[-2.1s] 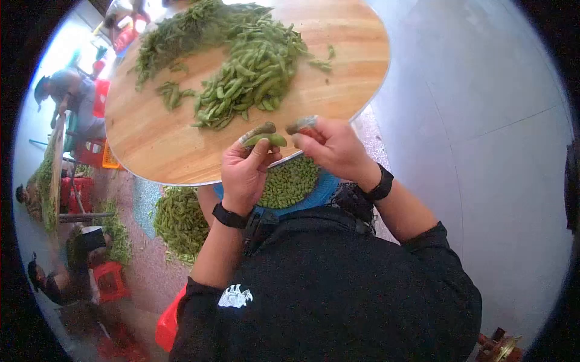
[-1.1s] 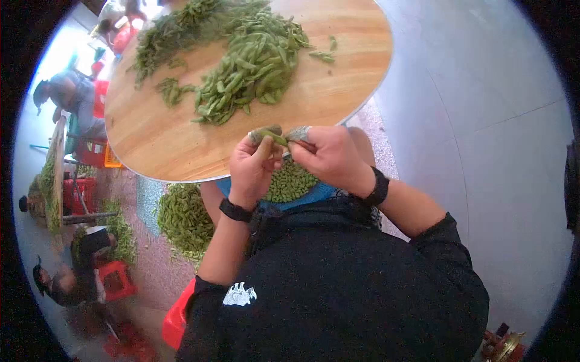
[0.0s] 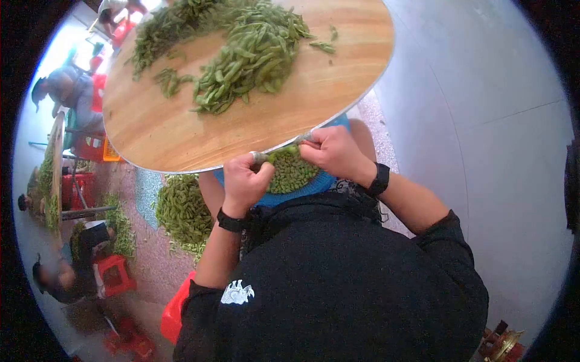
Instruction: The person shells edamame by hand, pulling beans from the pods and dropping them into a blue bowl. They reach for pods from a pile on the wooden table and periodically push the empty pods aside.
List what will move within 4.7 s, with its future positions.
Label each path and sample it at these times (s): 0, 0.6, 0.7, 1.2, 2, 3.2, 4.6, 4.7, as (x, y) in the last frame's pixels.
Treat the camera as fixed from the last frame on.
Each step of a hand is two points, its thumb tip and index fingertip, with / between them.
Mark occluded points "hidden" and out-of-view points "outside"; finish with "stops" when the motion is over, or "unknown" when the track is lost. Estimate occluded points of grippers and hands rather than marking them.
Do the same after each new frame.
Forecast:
green edamame pod: (281, 153) (283, 153) (284, 154) (277, 166) (270, 164) hidden hidden hidden
short green edamame pod: (324, 49) (324, 49) (324, 49) (324, 49) (324, 49) (324, 49) (270, 132) (270, 134)
left hand: (267, 163)/(269, 164) (273, 162)/(276, 160) (276, 161)/(277, 161) (274, 172)/(275, 168) (260, 172)/(260, 169) (154, 208)/(142, 204) (261, 135)/(264, 127) (261, 136)/(265, 128)
right hand: (304, 147)/(312, 153) (305, 149)/(312, 145) (303, 150)/(305, 143) (285, 164)/(285, 161) (284, 162)/(281, 156) (249, 136)/(247, 134) (289, 138)/(300, 133) (290, 140)/(299, 135)

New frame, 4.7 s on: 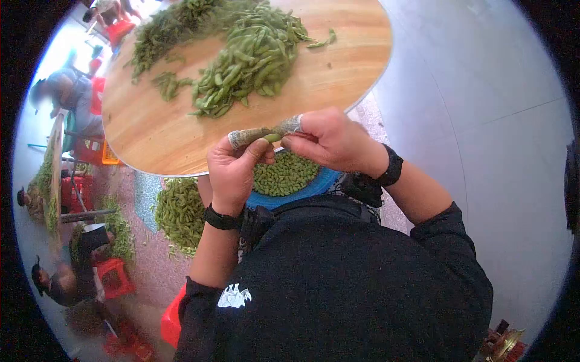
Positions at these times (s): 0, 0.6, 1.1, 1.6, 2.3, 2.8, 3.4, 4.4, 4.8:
short green edamame pod: (270, 138) (285, 162) (242, 146) (248, 156) hidden hidden hidden hidden hidden
slender green edamame pod: (316, 45) (316, 45) hidden hidden (248, 137) (255, 135) (273, 149) (270, 156) (275, 157)
left hand: (260, 140)/(265, 131) (272, 164)/(278, 159) (231, 155)/(239, 140) (247, 151)/(255, 132) (242, 137)/(249, 126) (240, 136)/(251, 129) (264, 146)/(264, 138) (278, 160)/(279, 163) (270, 158)/(274, 156)
right hand: (290, 143)/(299, 138) (288, 151)/(289, 160) (314, 46)/(312, 44) (319, 54)/(317, 50) (268, 127)/(262, 131) (277, 143)/(273, 134) (283, 146)/(287, 155) (286, 157)/(290, 152) (290, 150)/(293, 145)

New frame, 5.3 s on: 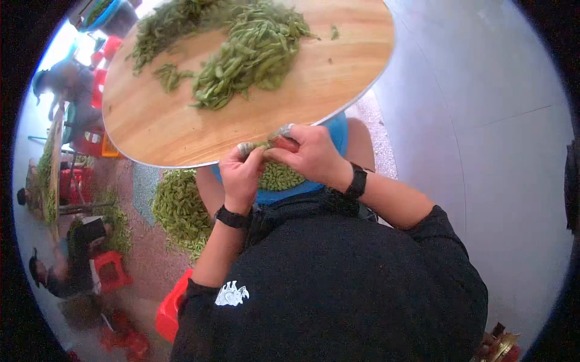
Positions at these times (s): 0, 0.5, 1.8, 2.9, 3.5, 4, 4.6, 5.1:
slender green edamame pod: (264, 147) (242, 167) hidden hidden hidden hidden hidden hidden
small green edamame pod: (334, 33) (334, 33) (256, 132) (254, 135) (266, 142) (276, 155) (266, 158) (272, 166)
left hand: (262, 148)/(264, 151) (231, 168)/(238, 155) (247, 131)/(252, 127) (267, 137)/(266, 131) (268, 149)/(269, 154) (264, 151)/(270, 152) (266, 167)/(268, 169) (277, 176)/(275, 178)
right hand: (272, 151)/(289, 148) (303, 116)/(306, 104) (272, 133)/(272, 135) (284, 136)/(291, 139) (280, 149)/(290, 144) (291, 157)/(302, 152) (276, 156)/(280, 148) (276, 165)/(277, 155)

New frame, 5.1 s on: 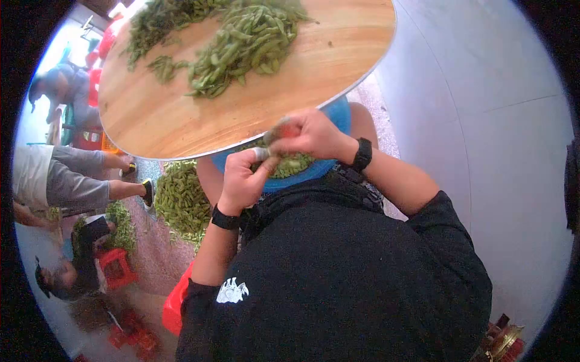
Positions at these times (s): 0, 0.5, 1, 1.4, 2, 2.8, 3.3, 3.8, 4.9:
small green edamame pod: (273, 152) (258, 149) (187, 190) hidden hidden hidden hidden hidden hidden
curved green edamame pod: hidden hidden hidden hidden (207, 102) (275, 70) (271, 96) (234, 102) (261, 118)
left hand: (278, 162)/(276, 164) (258, 159)/(261, 158) (189, 195)/(185, 185) (145, 169)/(133, 156) (192, 101)/(200, 96) (260, 71)/(268, 65) (262, 93)/(267, 86) (241, 101)/(245, 101) (261, 123)/(262, 121)
right hand: (277, 150)/(277, 140) (277, 160)/(276, 149) (292, 131)/(291, 118) (270, 22)/(274, 19) (230, 101)/(227, 102) (310, 75)/(309, 70) (303, 103)/(314, 106) (264, 112)/(275, 110) (271, 125)/(280, 128)

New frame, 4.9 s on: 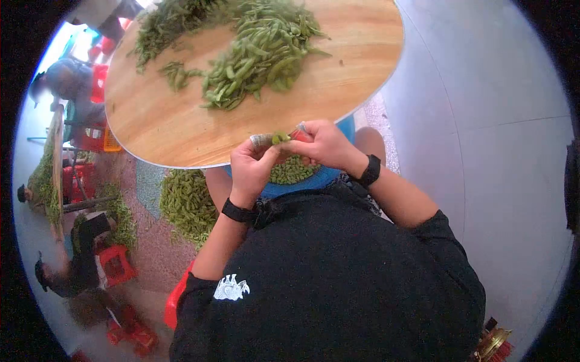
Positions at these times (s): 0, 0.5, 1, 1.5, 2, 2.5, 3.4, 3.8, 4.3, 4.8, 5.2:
curved green edamame pod: (279, 138) (280, 146) (256, 133) hidden hidden hidden hidden hidden hidden hidden hidden
long green edamame pod: hidden hidden hidden (280, 78) (258, 118) (256, 119) (256, 123) (254, 129) (259, 124) (255, 125) (259, 129)
left hand: (280, 144)/(280, 141) (274, 142)/(275, 146) (235, 128)/(245, 125) (149, 170)/(132, 167) (248, 113)/(256, 112) (249, 117)/(257, 111) (259, 121)/(259, 114) (256, 126)/(255, 117) (276, 123)/(277, 116) (244, 122)/(254, 118) (251, 126)/(258, 121)
right hand: (288, 146)/(295, 148) (287, 150)/(300, 155) (263, 83)/(276, 73) (288, 89)/(294, 80) (290, 127)/(297, 130) (288, 128)/(297, 132) (289, 132)/(301, 133) (288, 132)/(295, 139) (291, 129)/(304, 130) (286, 133)/(285, 125) (283, 136)/(288, 132)

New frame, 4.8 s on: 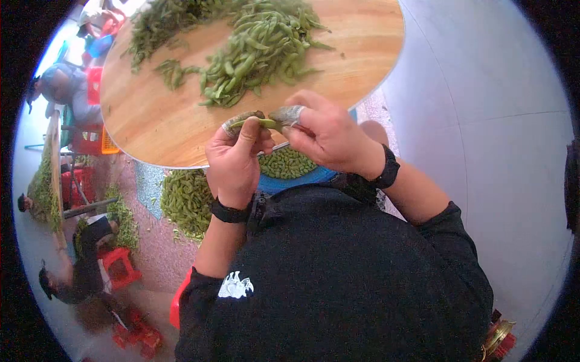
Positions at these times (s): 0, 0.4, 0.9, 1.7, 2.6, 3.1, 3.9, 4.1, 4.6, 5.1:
long green edamame pod: (259, 123) (263, 127) (269, 125) (261, 125) (261, 122) (259, 127) (268, 134) (276, 147) (264, 129) (264, 130)
left hand: (248, 120)/(258, 116) (255, 124)/(261, 119) (254, 121)/(264, 117) (246, 120)/(254, 115) (258, 115)/(263, 113) (265, 129)/(264, 119) (258, 130)/(259, 126) (260, 135)/(260, 130) (269, 129)/(265, 117) (266, 131)/(266, 114)
right hand: (292, 130)/(290, 122) (290, 133)/(294, 129) (292, 126)/(305, 127) (283, 132)/(293, 132) (279, 126)/(291, 125) (277, 135)/(291, 130) (284, 134)/(301, 128) (282, 139)/(298, 137) (281, 137)/(290, 129) (277, 147)/(287, 134)

